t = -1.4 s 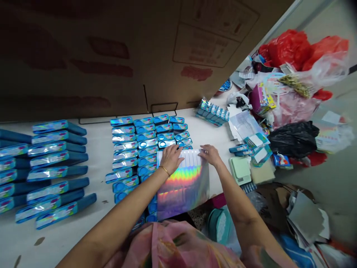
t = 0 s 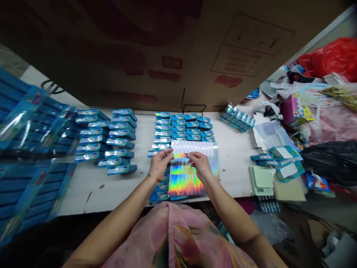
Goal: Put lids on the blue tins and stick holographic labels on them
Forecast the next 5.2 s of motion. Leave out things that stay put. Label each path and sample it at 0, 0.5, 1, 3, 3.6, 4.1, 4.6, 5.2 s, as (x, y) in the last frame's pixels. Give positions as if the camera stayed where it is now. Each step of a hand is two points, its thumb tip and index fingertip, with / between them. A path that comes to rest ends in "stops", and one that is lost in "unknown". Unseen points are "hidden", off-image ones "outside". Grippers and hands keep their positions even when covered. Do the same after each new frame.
holographic label sheet: (193, 170) (193, 170) (193, 170) (202, 163) (197, 161) (194, 168) stops
holographic label: (180, 156) (154, 163) (157, 161) hidden hidden hidden (160, 161) (160, 161)
holographic label: hidden hidden hidden hidden hidden (205, 151) (165, 172) (155, 171)
left hand: (175, 155)/(173, 150) (148, 161)/(144, 157) (148, 165)/(151, 160) (206, 150)/(203, 142) (206, 152)/(203, 141) (193, 141)/(195, 138) (161, 171)/(158, 166) (147, 170)/(145, 163)
right hand: (187, 155)/(188, 156) (161, 161)/(160, 163) (165, 166)/(161, 160) (213, 148)/(212, 144) (214, 146)/(210, 147) (212, 150)/(212, 152) (174, 169)/(175, 170) (163, 170)/(163, 171)

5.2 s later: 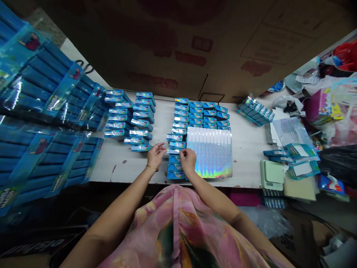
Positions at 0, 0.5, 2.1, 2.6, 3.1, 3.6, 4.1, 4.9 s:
holographic label sheet: (209, 153) (209, 153) (232, 148) (229, 157) (245, 185) (208, 189) (214, 158) (218, 153)
left hand: (167, 150)/(164, 144) (169, 151)/(167, 145) (200, 152)/(194, 143) (205, 176)/(201, 168) (228, 191)/(230, 184) (183, 185)/(182, 182) (196, 150)/(193, 153) (191, 146)/(191, 146)

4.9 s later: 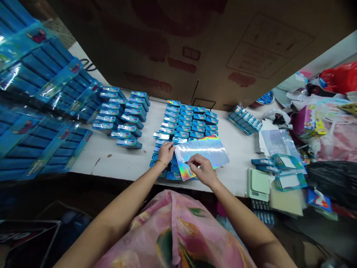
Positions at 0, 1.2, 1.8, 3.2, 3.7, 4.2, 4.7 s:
holographic label: (186, 163) (157, 158) (161, 151) (161, 151) (161, 151) hidden hidden
left hand: (175, 146)/(175, 146) (151, 156)/(151, 150) (154, 152)/(156, 149) (148, 164)/(148, 156) (149, 162)/(149, 155) (158, 155)/(160, 150) (182, 147)/(182, 147)
right hand: (187, 163)/(186, 165) (163, 159)/(163, 161) (164, 166)/(161, 159) (163, 165)/(164, 167) (162, 165)/(162, 167) (171, 167)/(168, 160) (190, 151)/(187, 148)

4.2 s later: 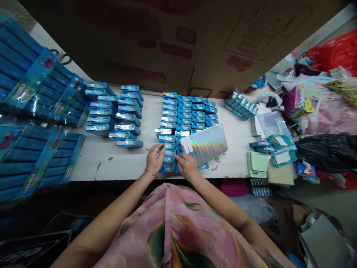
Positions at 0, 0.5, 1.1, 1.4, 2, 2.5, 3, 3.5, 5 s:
holographic label: hidden hidden (180, 160) (164, 168) (163, 167) (164, 159) hidden hidden hidden
bunch of blue tins: (168, 159) (168, 159) (168, 159) (168, 159) (168, 159) (168, 159) (163, 155) (164, 157) (140, 166)
bunch of blue tins: (166, 134) (166, 134) (166, 134) (166, 134) (166, 134) (166, 134) (165, 126) (151, 124) (148, 128)
left hand: (165, 149)/(165, 144) (187, 138)/(186, 139) (171, 157)/(172, 151) (157, 167)/(154, 159) (156, 166)/(154, 159) (159, 164)/(155, 153) (173, 156)/(172, 146) (175, 158)/(169, 147) (141, 174)/(134, 159)
right hand: (180, 159)/(175, 153) (195, 141)/(192, 139) (186, 161)/(187, 163) (171, 166)/(173, 168) (171, 167)/(171, 165) (170, 156)/(167, 150) (147, 133)/(160, 120) (153, 137)/(159, 124) (138, 162)/(135, 149)

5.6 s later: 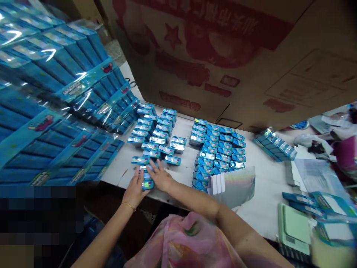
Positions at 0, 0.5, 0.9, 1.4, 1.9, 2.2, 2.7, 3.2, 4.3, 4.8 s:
holographic label sheet: (233, 187) (233, 187) (233, 187) (233, 187) (244, 193) (246, 192) (259, 197) (244, 189) (243, 193) (243, 193)
holographic label: hidden hidden hidden hidden hidden hidden hidden (247, 197) (198, 201) (198, 201)
bunch of blue tins: (176, 150) (176, 145) (171, 143) (169, 150) stops
bunch of blue tins: (198, 132) (198, 131) (186, 129) (179, 125) stops
left hand: (150, 187)/(144, 169) (186, 167)/(184, 149) (176, 156)/(178, 145) (189, 158)/(183, 146) (238, 182)/(237, 171) (242, 179)/(237, 173) (248, 184)/(243, 180) (224, 178)/(220, 171) (194, 200)/(190, 190) (194, 192)/(197, 183)
right hand: (154, 180)/(147, 169) (198, 144)/(198, 124) (183, 140)/(186, 123) (220, 141)/(219, 131) (246, 180)/(249, 169) (248, 175)/(245, 175) (252, 181)/(245, 175) (255, 201)/(250, 201) (205, 203)/(204, 198) (225, 209)/(218, 198)

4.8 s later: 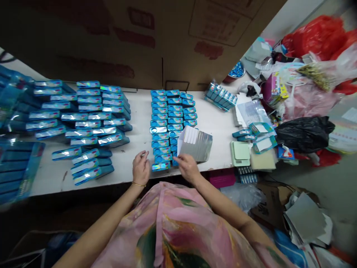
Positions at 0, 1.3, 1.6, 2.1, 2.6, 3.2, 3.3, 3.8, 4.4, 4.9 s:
holographic label: hidden (179, 154) (159, 158) (161, 158) hidden hidden hidden hidden hidden hidden
holographic label: hidden hidden hidden hidden hidden hidden hidden hidden (206, 143) (163, 149)
left hand: (150, 160)/(152, 151) (173, 156)/(170, 149) (152, 159)/(148, 154) (155, 158)/(152, 155) (175, 145)/(173, 137) (186, 132)/(187, 132) (184, 132)/(185, 132) (182, 132)/(183, 131) (184, 131)/(185, 130) (157, 150)/(152, 145)
right hand: (180, 162)/(173, 156) (187, 152)/(187, 155) (166, 156)/(166, 159) (168, 158)/(169, 155) (196, 144)/(192, 137) (205, 138)/(202, 136) (206, 138)/(203, 137) (203, 132)/(199, 130) (214, 143)/(213, 145) (171, 148)/(172, 149)

